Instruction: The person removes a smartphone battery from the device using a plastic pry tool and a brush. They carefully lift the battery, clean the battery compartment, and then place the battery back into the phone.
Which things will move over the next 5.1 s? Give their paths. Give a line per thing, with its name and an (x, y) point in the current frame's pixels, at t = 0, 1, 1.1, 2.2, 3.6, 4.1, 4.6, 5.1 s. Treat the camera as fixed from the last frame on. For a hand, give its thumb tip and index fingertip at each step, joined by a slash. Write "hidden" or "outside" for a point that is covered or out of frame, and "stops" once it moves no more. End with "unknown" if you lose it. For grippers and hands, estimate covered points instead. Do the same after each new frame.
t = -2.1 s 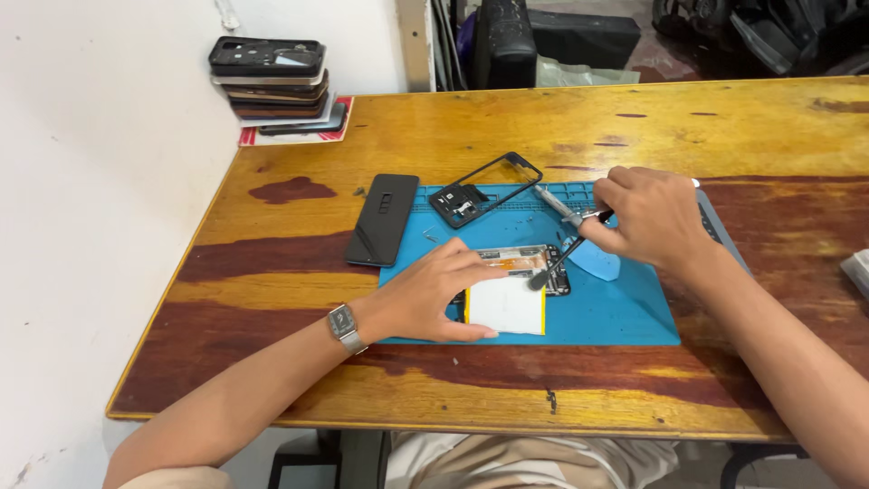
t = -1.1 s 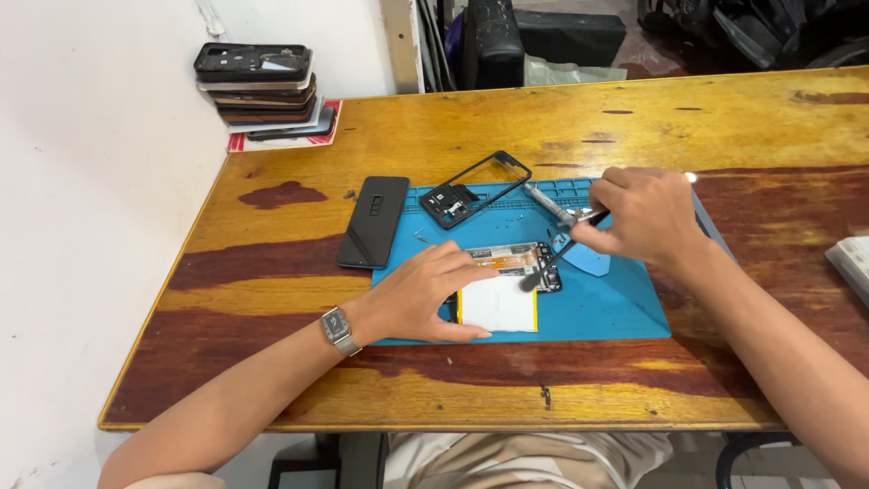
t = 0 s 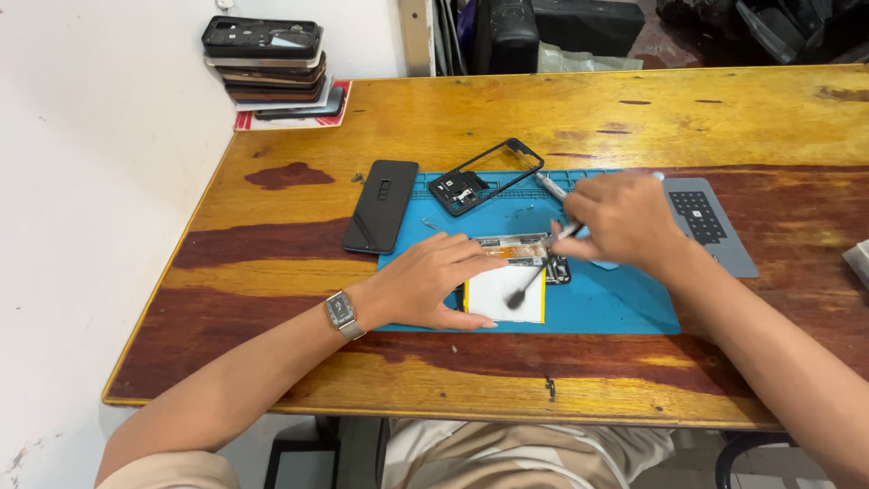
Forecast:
black-handled brush: (545, 268) (642, 249) (646, 253) (626, 268) stops
red-handled metal pry tool: (570, 230) (639, 168) (634, 183) (574, 217) (570, 221) (563, 231) (564, 235) (571, 223)
left hand: (488, 329)/(499, 264) (489, 324)/(503, 262) (490, 323)/(504, 261) (488, 324)/(515, 286) (486, 325)/(511, 286) (485, 325)/(510, 287) (488, 327)/(514, 277) (488, 327)/(516, 250)
right hand: (546, 240)/(590, 215) (621, 162)/(613, 194) (626, 165)/(603, 214) (563, 205)/(565, 232) (558, 219)/(556, 239) (551, 229)/(554, 248) (552, 234)/(554, 256) (559, 216)/(557, 239)

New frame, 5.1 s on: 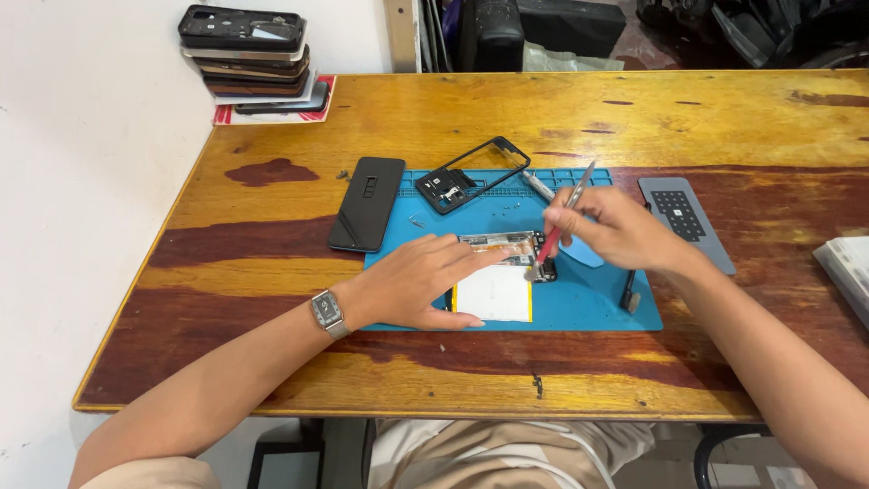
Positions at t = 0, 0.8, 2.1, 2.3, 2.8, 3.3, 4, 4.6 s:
white phone battery with yellow edges: (492, 293) (493, 292) (486, 295) (488, 294) (486, 295) (488, 296) (451, 285) (468, 309)
red-handled metal pry tool: (561, 223) (559, 220) (524, 242) (529, 236) (528, 237) (527, 239) (561, 222) (547, 223)
left hand: (478, 327)/(507, 249) (477, 326)/(505, 247) (475, 328)/(488, 226) (474, 330)/(489, 231) (472, 330)/(493, 239) (475, 329)/(494, 242) (467, 250)/(467, 249) (489, 277)/(491, 256)
right hand: (549, 216)/(546, 239) (544, 215)/(542, 240) (516, 240)/(505, 249) (518, 234)/(509, 241) (515, 239)/(508, 243) (513, 240)/(513, 247) (569, 210)/(546, 230) (537, 217)/(531, 239)

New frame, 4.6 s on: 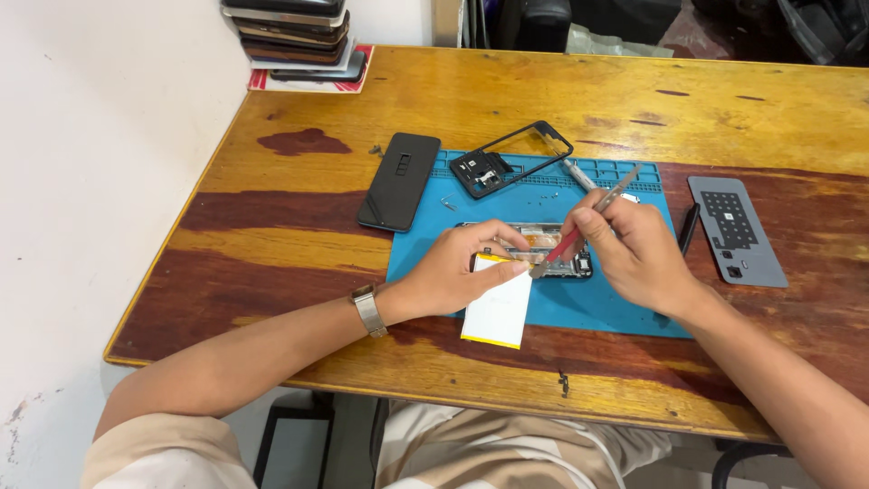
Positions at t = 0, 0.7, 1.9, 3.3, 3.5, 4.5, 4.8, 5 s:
red-handled metal pry tool: (587, 221) (573, 229) (574, 235) (557, 255) (560, 250) (571, 233) (575, 227) (572, 234)
right hand: (578, 215)/(568, 237) (569, 218)/(561, 238) (565, 230)/(559, 252) (551, 246)/(544, 268) (555, 235)/(549, 259) (563, 225)/(559, 239) (569, 217)/(561, 234) (563, 227)/(558, 240)

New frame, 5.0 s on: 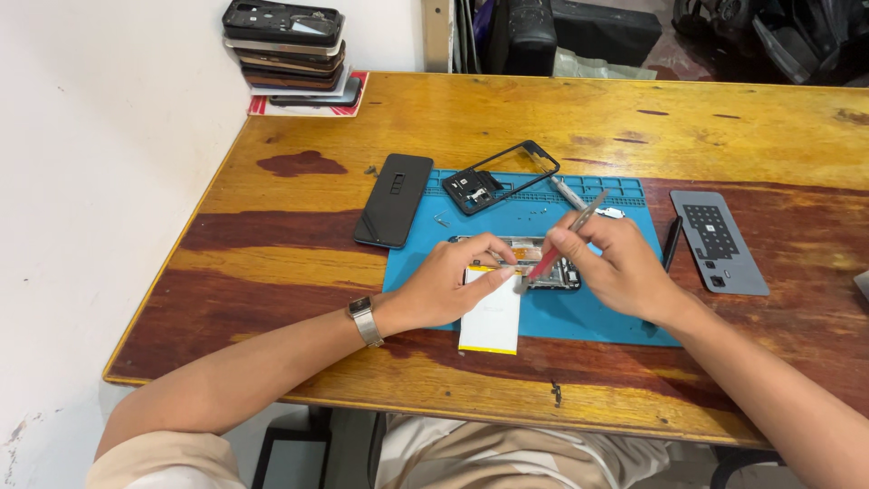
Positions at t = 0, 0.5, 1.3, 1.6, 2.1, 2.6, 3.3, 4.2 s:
white phone battery with yellow edges: (490, 311) (490, 309) (493, 291) (490, 290) (491, 289) (490, 289) (490, 288) (494, 272)
red-handled metal pry tool: (562, 243) (567, 232) (569, 247) (560, 255) (557, 261) (551, 262) (548, 270) (564, 260)
left hand: (511, 274)/(512, 260) (510, 267)/(516, 256) (500, 255)/(503, 234) (503, 261)/(504, 236) (503, 263)/(502, 237) (504, 261)/(502, 238) (501, 263)/(500, 240) (496, 252)/(500, 234)
right hand: (553, 236)/(548, 249) (565, 224)/(554, 236) (562, 244)/(553, 254) (550, 258)/(542, 270) (545, 264)/(540, 275) (539, 267)/(534, 278) (535, 271)/(539, 284) (552, 262)/(555, 264)

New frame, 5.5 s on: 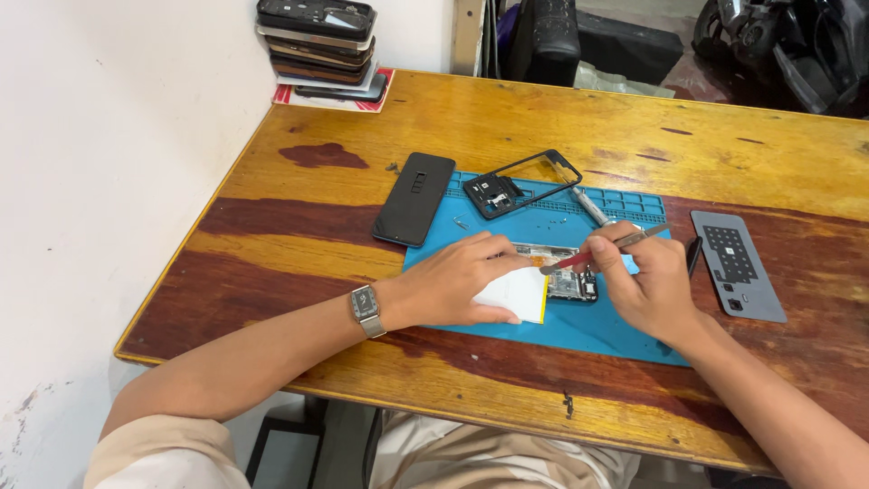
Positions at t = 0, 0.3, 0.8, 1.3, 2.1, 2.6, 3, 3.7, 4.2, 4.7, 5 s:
white phone battery with yellow edges: (508, 291) (507, 292) (508, 293) (508, 255) (513, 266) (527, 250) (488, 204) (505, 241) (507, 282) stops
red-handled metal pry tool: (602, 250) (606, 246) (609, 240) (625, 203) (592, 272) (602, 245) (627, 222) (619, 248) (590, 302) (548, 346) (547, 345)
left hand: (512, 325)/(531, 267) (512, 326)/(529, 266) (514, 326)/(530, 265) (489, 265)/(502, 273) (490, 270)/(493, 275) (507, 260)/(499, 237) (474, 190)/(484, 198) (507, 250)/(514, 225) (494, 288)/(511, 255) (498, 293)/(524, 253) (498, 295)/(529, 257)
right hand: (595, 238)/(587, 249) (598, 233)/(591, 246) (600, 226)/(588, 247) (613, 218)/(603, 199) (554, 280)/(547, 263) (585, 244)/(568, 232) (619, 214)/(599, 225) (598, 228)/(606, 204) (555, 275)/(545, 249) (526, 314)/(518, 287) (522, 314)/(515, 288)

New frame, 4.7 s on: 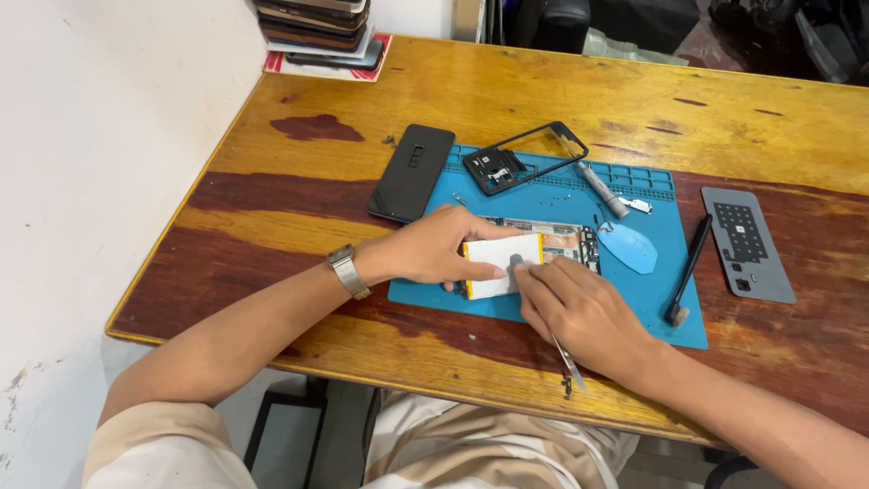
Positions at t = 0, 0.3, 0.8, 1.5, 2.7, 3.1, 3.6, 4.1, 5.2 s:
red-handled metal pry tool: (550, 330) (549, 329) (542, 339) (545, 333) (545, 336) (544, 334) (544, 337) (574, 314) (583, 300)
left hand: (500, 276)/(527, 234) (499, 278)/(532, 239) (499, 281)/(530, 239) (494, 287)/(529, 239) (493, 288)/(529, 240) (488, 300)/(530, 240) stops
right hand: (528, 297)/(520, 270) (524, 297)/(517, 271) (518, 304)/(510, 275) (523, 306)/(512, 277) (523, 305)/(510, 277) (519, 305)/(508, 280) (525, 310)/(518, 289) (542, 291)/(535, 268) (544, 279)/(533, 260)

